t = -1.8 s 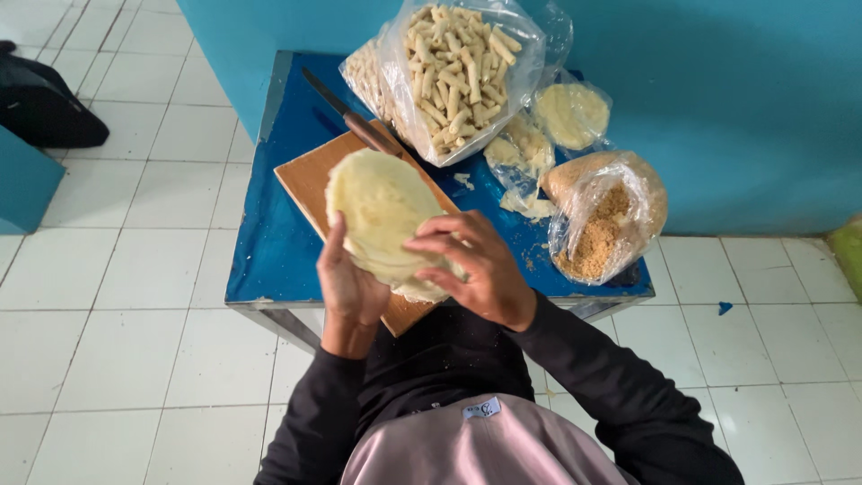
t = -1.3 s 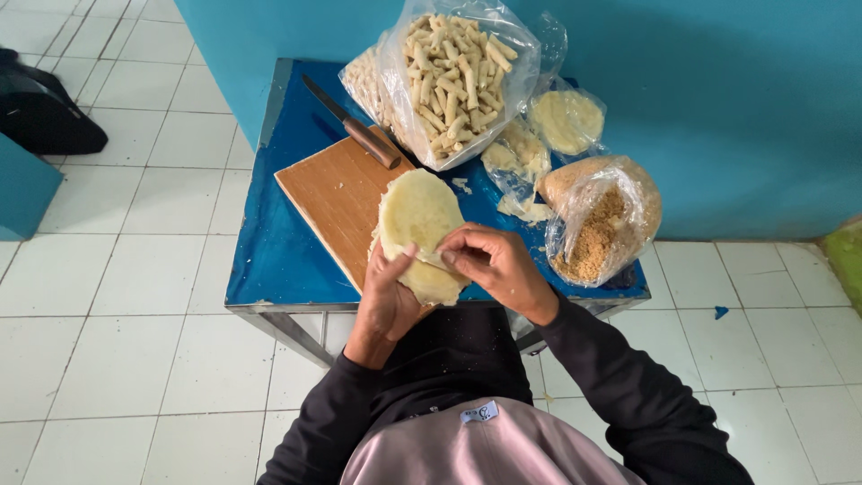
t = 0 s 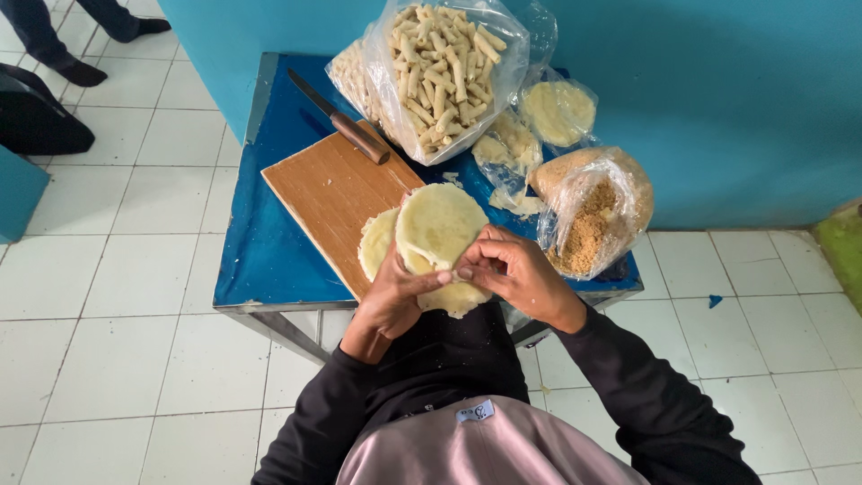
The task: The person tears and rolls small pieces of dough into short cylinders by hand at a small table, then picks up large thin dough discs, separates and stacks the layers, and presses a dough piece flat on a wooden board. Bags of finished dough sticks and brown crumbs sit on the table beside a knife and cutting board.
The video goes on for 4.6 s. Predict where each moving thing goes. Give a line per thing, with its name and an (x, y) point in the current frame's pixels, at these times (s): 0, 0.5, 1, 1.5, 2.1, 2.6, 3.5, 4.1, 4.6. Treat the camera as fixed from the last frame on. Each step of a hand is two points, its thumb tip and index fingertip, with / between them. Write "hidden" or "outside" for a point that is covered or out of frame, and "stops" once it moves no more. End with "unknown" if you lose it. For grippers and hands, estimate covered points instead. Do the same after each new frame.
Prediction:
stack of thin round dough sheets: (442, 245) (445, 244) (443, 244) (441, 247) (448, 254) (451, 261) (451, 268) (455, 314) (441, 327)
thin round dough sheet: (443, 230) (445, 231) (443, 232) (441, 235) (449, 242) (453, 249) (462, 250) (479, 271) (473, 285)
left hand: (449, 276)/(423, 207) (450, 284)/(402, 192) (458, 287)/(395, 191) (451, 285)/(394, 189) (462, 292)/(402, 194) (459, 294)/(408, 198) (449, 299)/(408, 204) (436, 319)/(451, 262) (437, 304)/(442, 267)
right hand: (459, 276)/(463, 272) (463, 275)/(468, 279) (467, 270)/(467, 278) (466, 280)/(469, 270) (472, 275)/(475, 267) (482, 256)/(487, 254) (499, 231)/(490, 235) (489, 211)/(493, 227) (487, 268)/(480, 266)

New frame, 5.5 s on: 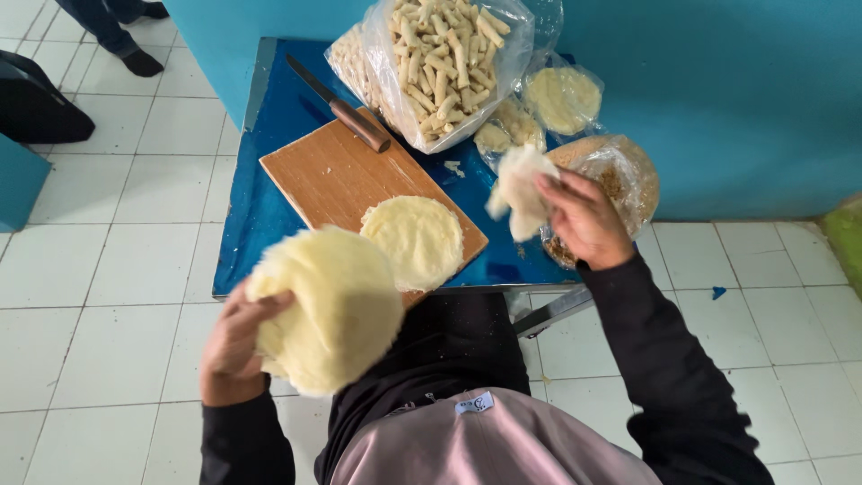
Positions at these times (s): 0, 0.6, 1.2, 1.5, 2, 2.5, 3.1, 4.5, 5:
stack of thin round dough sheets: (326, 310) (257, 264) (264, 263) (272, 263) (300, 245) (393, 230) (415, 262) (279, 251) (340, 214)
thin round dough sheet: (523, 190) (406, 239) (403, 240) (399, 242) (410, 238) hidden hidden hidden hidden
thin round dough sheet: hidden hidden hidden hidden hidden (395, 225) (440, 224) (405, 232) (406, 239)
left hand: (285, 296)/(292, 268) (216, 269)/(223, 231) (224, 268)/(230, 231) (231, 267)/(238, 230) (265, 247)/(274, 213) (346, 217)/(379, 199) (393, 230)/(404, 209) (228, 240)/(249, 219) (272, 216)/(319, 187)
right hand: (550, 184)/(532, 170) (425, 265)/(400, 253) (421, 248)/(408, 241) (391, 239)/(389, 234) (438, 288)/(424, 269) (420, 273)/(416, 244) (479, 216)/(463, 216) (424, 267)/(402, 256) (419, 284)/(402, 260)

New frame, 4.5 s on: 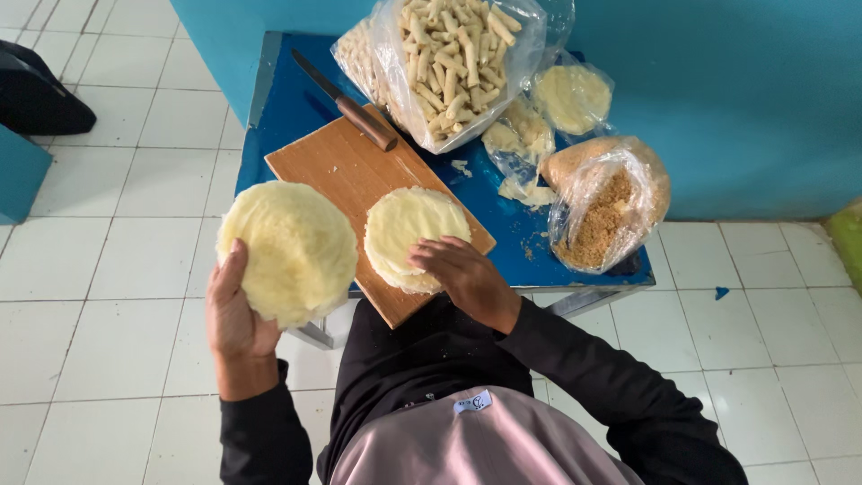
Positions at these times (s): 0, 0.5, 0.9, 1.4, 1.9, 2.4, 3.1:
stack of thin round dough sheets: (287, 253) (349, 217) (428, 230) (470, 256) (469, 262) (462, 264) (468, 295)
thin round dough sheet: hidden hidden (429, 222) (470, 245) (471, 253) (478, 263) (476, 285)
left hand: (237, 243)/(257, 221) (281, 218)/(328, 189) (376, 225)/(423, 204) (477, 291)/(460, 226) (470, 303)/(450, 228) (466, 296)/(451, 230) (448, 278)/(457, 251)
right hand: (433, 270)/(411, 258) (428, 288)/(412, 264) (437, 266)/(437, 257) (493, 283)/(487, 285) (493, 285)/(488, 288) (498, 282)/(491, 258) (519, 272)/(507, 260)

